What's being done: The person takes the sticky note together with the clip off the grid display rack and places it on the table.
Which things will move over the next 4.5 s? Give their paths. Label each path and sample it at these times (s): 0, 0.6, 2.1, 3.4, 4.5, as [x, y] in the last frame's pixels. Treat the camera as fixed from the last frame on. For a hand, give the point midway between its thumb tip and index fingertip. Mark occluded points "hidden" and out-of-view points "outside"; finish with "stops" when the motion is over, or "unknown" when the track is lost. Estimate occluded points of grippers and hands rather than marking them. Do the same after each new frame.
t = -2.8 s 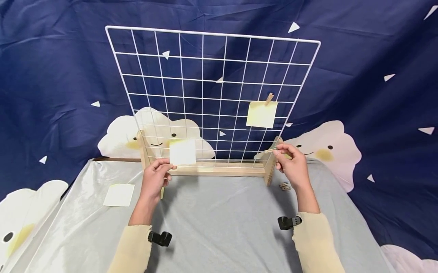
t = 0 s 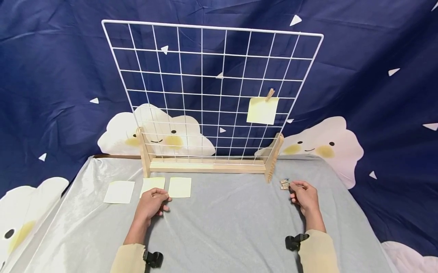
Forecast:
left hand: [173, 194] [177, 190] [205, 167] [242, 138] [257, 123]
right hand: [296, 182] [297, 169] [288, 129] [282, 98] [274, 89]

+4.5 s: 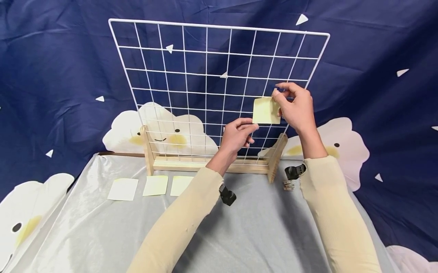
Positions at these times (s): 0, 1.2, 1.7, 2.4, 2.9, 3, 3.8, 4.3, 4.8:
pale yellow sticky note: [266, 111] [264, 113] [257, 118] [244, 123] [237, 129] [235, 131] [225, 143] [218, 156] [215, 165]
small wooden clothespin: [274, 94] [277, 94] [280, 100] [284, 113] [286, 123] [287, 125] [291, 143] [289, 158] [289, 166]
left hand: [261, 123] [257, 125] [249, 129] [237, 134] [231, 140] [230, 142] [219, 154] [213, 166] [210, 174]
right hand: [279, 89] [284, 88] [288, 95] [291, 109] [293, 119] [295, 121] [298, 141] [297, 155] [298, 164]

